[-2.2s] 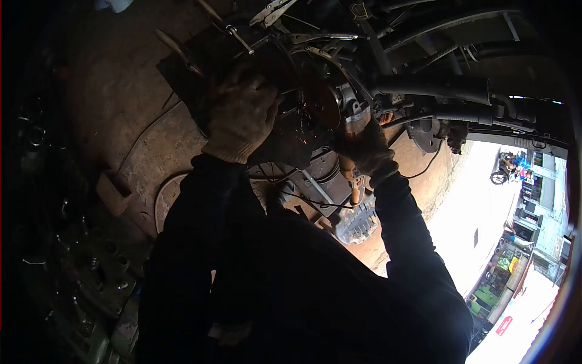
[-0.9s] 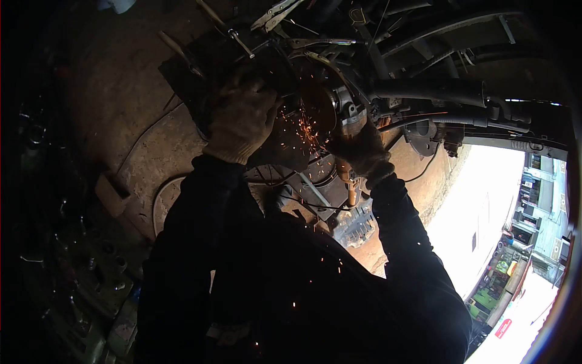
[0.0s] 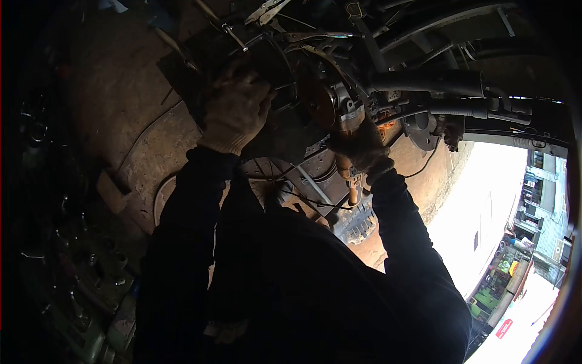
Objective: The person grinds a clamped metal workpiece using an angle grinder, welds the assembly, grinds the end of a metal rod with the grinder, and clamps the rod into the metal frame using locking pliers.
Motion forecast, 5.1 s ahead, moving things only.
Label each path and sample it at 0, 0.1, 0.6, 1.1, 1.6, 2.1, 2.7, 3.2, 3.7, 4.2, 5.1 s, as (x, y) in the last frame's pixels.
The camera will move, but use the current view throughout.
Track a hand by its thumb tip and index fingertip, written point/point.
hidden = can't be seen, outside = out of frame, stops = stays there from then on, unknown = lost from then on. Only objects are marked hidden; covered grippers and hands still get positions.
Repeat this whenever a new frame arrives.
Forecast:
orange angle grinder: (346, 121) (344, 120) (344, 118) (344, 117) (347, 121) (348, 144) (344, 125) (343, 121) stops
right hand: (326, 139)/(335, 109) (325, 136)/(336, 106) (323, 134)/(333, 106) (324, 132)/(332, 107) (326, 140)/(336, 111) (330, 162)/(339, 134) (325, 143)/(333, 114) (322, 138)/(334, 106) (319, 136)/(330, 105) (318, 130)/(333, 104) (320, 127)/(329, 104)

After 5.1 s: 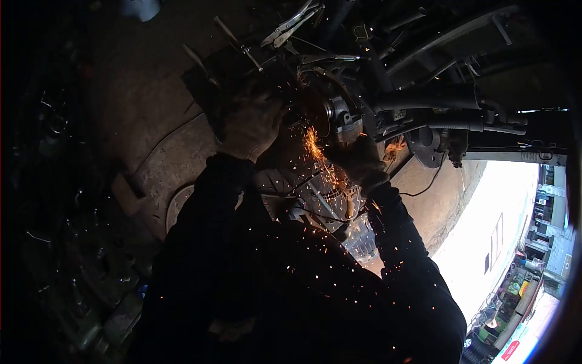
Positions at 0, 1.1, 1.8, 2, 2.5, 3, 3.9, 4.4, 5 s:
right hand: (326, 142)/(335, 122) (323, 154)/(334, 130) (324, 150)/(337, 124) (328, 139)/(337, 126) (325, 143)/(339, 126) (324, 142)/(336, 124) (326, 143)/(339, 126) (330, 147)/(340, 124) (326, 153)/(336, 129)

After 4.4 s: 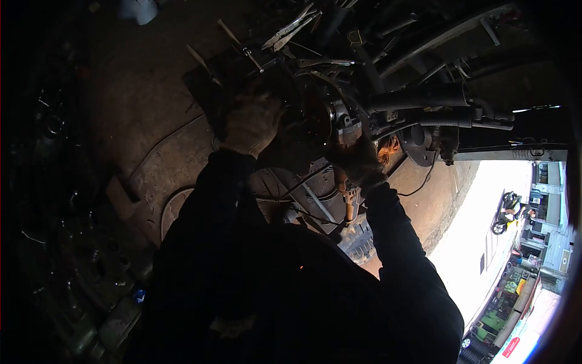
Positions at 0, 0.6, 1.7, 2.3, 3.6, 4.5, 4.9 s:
orange angle grinder: (345, 136) (343, 139) (341, 132) (342, 135) (341, 133) (357, 155) (375, 190)
left hand: (283, 108)/(274, 104) (286, 106)/(277, 102) (281, 109)/(274, 103) (283, 107)/(275, 102) (282, 109)/(277, 101) (289, 112)/(286, 100) (332, 223)/(331, 208)
right hand: (327, 145)/(337, 124) (324, 151)/(332, 128) (322, 141)/(333, 122) (322, 144)/(331, 127) (324, 139)/(334, 124) (342, 163)/(353, 142) (375, 198)/(381, 172)

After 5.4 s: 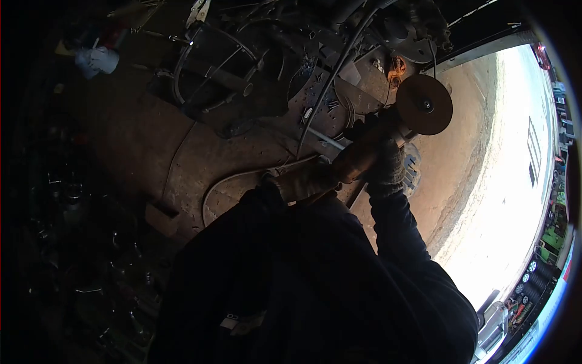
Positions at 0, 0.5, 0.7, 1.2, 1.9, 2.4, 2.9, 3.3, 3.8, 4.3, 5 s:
orange angle grinder: (380, 144) (287, 169) (276, 151) (290, 119) (283, 139) (269, 135) stops
short thin metal rod: hidden hidden hidden hidden hidden hidden (240, 155) (214, 26) hidden hidden hidden
silver locking pliers: (268, 4) (268, 4) (268, 4) (268, 4) (268, 4) (268, 4) (268, 4) (268, 4) outside outside (272, 12)
left hand: (339, 188)/(340, 180) (262, 209)/(263, 200) (258, 199)/(256, 191) (286, 149)/(281, 146) (287, 150)/(278, 140) (273, 169)/(260, 162) (228, 173)/(231, 165) (194, 35)/(206, 22) (271, 21)/(279, 13) outside outside
right hand: (391, 145)/(378, 119) (299, 168)/(291, 158) (285, 157)/(281, 156) (357, 191)/(354, 197) (347, 193)/(348, 197) (345, 176)/(350, 176) (294, 37)/(313, 14) (284, 15)/(292, 12) (291, 19)/(296, 15) outside outside

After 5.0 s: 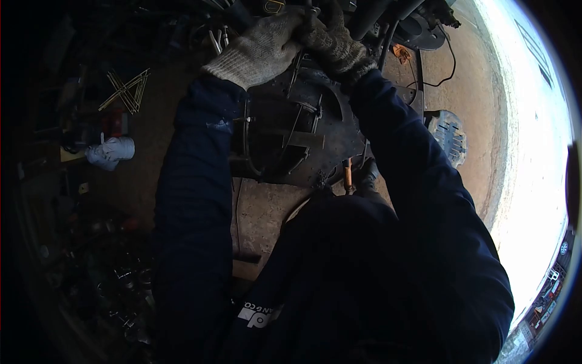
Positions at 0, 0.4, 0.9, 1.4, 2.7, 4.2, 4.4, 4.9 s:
left hand: (291, 42)/(295, 22) (296, 47)/(273, 25) (308, 72)/(294, 62) (280, 77)/(301, 64) (306, 77)/(295, 73) (290, 126)/(241, 106) (297, 126)/(238, 113) (294, 125)/(235, 114)
right hand: (299, 8)/(297, 5) (305, 14)/(305, 9) (301, 43)/(304, 19) (298, 41)/(303, 23) (299, 39)/(304, 19) (400, 140)/(397, 130) (405, 138)/(400, 132) (356, 71)/(359, 48)

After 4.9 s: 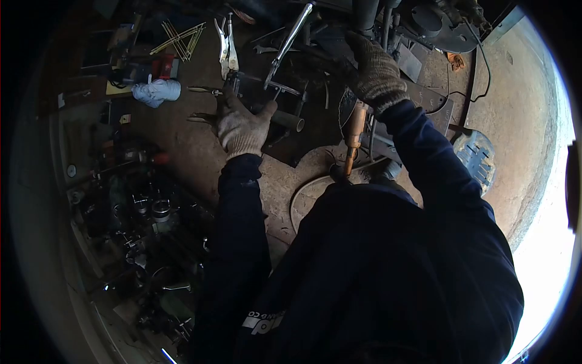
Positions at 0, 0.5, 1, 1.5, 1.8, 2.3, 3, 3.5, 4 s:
metal-handled hammer: hidden hidden (362, 74) (301, 114) (298, 113) (331, 73) hidden hidden hidden
black welding torch with cable: hidden hidden hidden hidden hidden hidden hidden outside (511, 27)
right hand: (338, 61)/(351, 38) (317, 58)/(326, 52) (356, 119)/(368, 107) (292, 141)/(298, 126) (281, 140)/(292, 126) (317, 98)/(325, 91) (332, 53)/(344, 28) outside (473, 31)/(479, 9)

